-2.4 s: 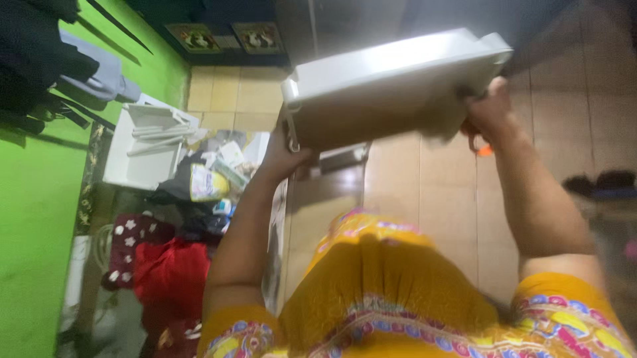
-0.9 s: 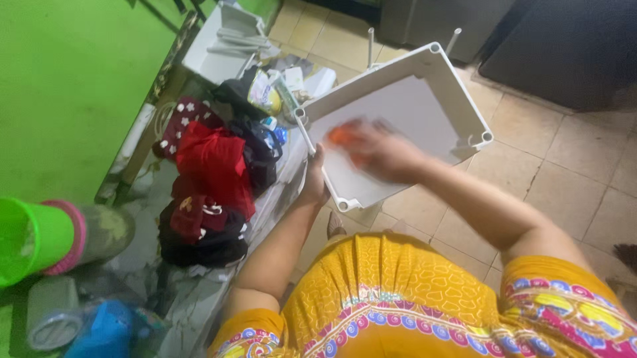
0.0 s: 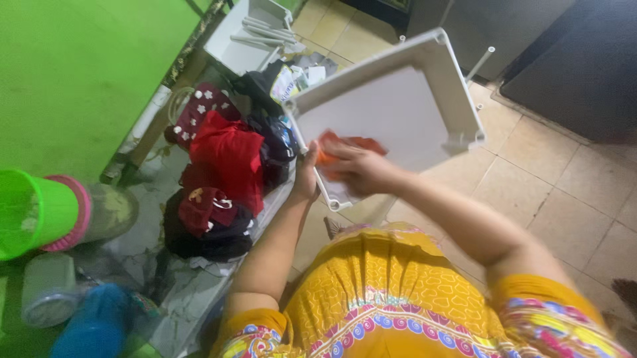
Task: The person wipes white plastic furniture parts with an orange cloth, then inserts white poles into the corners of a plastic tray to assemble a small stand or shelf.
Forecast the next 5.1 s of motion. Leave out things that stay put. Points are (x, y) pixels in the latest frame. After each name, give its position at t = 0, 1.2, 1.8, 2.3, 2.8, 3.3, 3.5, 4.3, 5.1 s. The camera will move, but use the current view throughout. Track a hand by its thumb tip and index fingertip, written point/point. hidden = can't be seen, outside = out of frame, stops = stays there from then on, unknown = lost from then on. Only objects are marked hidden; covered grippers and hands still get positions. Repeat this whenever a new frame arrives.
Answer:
white plastic tray: (383, 119) (374, 89) (328, 66) (316, 79) (315, 89) (331, 87) (350, 65) (333, 63) (326, 91)
orange cloth: (346, 152) (414, 114) (351, 117) (352, 140) (370, 128) (415, 66) (416, 77) (342, 136) (367, 79)
left hand: (315, 142)/(324, 136) (297, 120)/(313, 104) (322, 121)/(334, 115) (306, 128)/(311, 128) (296, 133)/(296, 129) (292, 118)/(301, 113) (255, 126)/(285, 104) (301, 133)/(314, 125) (287, 146)/(304, 137)
right hand: (349, 169)/(337, 162) (412, 133)/(411, 133) (360, 154)/(354, 139) (365, 136)/(360, 135) (366, 142)/(367, 132) (398, 71)/(398, 56) (403, 76)/(405, 66) (340, 155)/(329, 142) (358, 88)/(355, 80)

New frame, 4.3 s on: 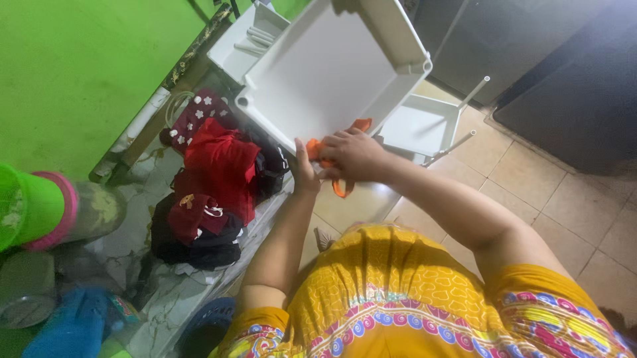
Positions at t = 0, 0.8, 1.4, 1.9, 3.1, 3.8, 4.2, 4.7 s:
white plastic tray: (333, 78) (324, 104) (331, 108) (345, 86) (348, 101) (345, 78) (347, 90) (346, 80)
orange cloth: (333, 151) (364, 97) (423, 88) (416, 74) (326, 117) (336, 107) (319, 117) (365, 101)
left hand: (294, 142)/(308, 136) (278, 154)/(297, 146) (265, 142)/(278, 137) (379, 137)/(366, 113) (299, 121)/(307, 119) (270, 122)/(281, 115) (277, 119)/(288, 110) (273, 121)/(277, 119)
right hand: (329, 170)/(320, 155) (355, 106)/(353, 97) (405, 87)/(413, 73) (397, 79)/(409, 76) (340, 145)/(337, 124) (331, 142)/(326, 113) (316, 147)/(306, 134) (361, 126)/(362, 109)

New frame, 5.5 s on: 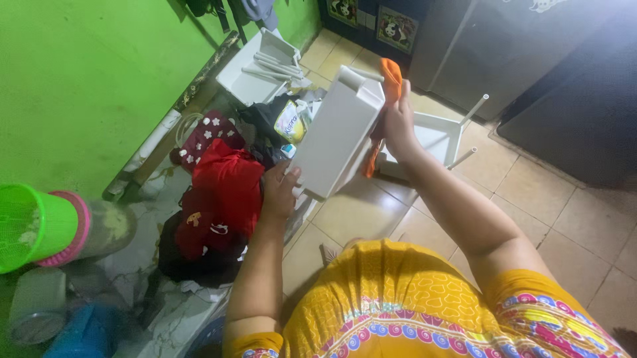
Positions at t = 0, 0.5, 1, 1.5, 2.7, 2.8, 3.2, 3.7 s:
white plastic tray: (336, 131) (339, 138) (329, 108) (346, 134) (329, 130) (326, 128) (315, 124) (341, 103)
orange cloth: (389, 94) (363, 84) (386, 94) (383, 85) (359, 66) (374, 44) (390, 104) (333, 134)
left hand: (296, 170)/(303, 162) (308, 165)/(307, 157) (288, 158)/(293, 159) (329, 190)/(321, 180) (297, 158)/(296, 145) (296, 159)/(297, 146) (269, 157)/(286, 150) (285, 139)/(307, 135)
right hand: (395, 87)/(398, 72) (365, 82)/(369, 72) (377, 106)/(376, 95) (387, 90)/(382, 88) (355, 89)/(369, 54) (371, 67)/(383, 39) (387, 123)/(386, 105) (335, 162)/(329, 135)

